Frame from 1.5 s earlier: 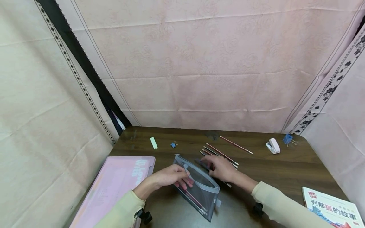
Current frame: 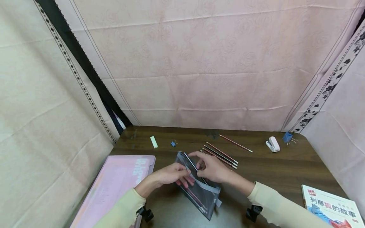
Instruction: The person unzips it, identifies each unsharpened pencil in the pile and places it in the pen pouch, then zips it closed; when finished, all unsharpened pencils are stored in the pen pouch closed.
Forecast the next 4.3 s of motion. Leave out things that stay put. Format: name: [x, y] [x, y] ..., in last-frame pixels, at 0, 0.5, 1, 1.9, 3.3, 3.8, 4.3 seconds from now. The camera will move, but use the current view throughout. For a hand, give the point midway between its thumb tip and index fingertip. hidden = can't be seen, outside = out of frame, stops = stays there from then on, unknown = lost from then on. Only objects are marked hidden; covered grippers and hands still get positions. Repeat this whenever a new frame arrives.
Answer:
gray mesh zippered pen pouch: [198, 186] [198, 187] [199, 186] [200, 187] [198, 188] [196, 189] [189, 182]
left hand: [191, 176] [191, 177] [191, 177] [192, 177] [179, 154] [176, 155] [168, 153]
right hand: [191, 164] [191, 165] [190, 153] [179, 150] [179, 149] [183, 155] [197, 168]

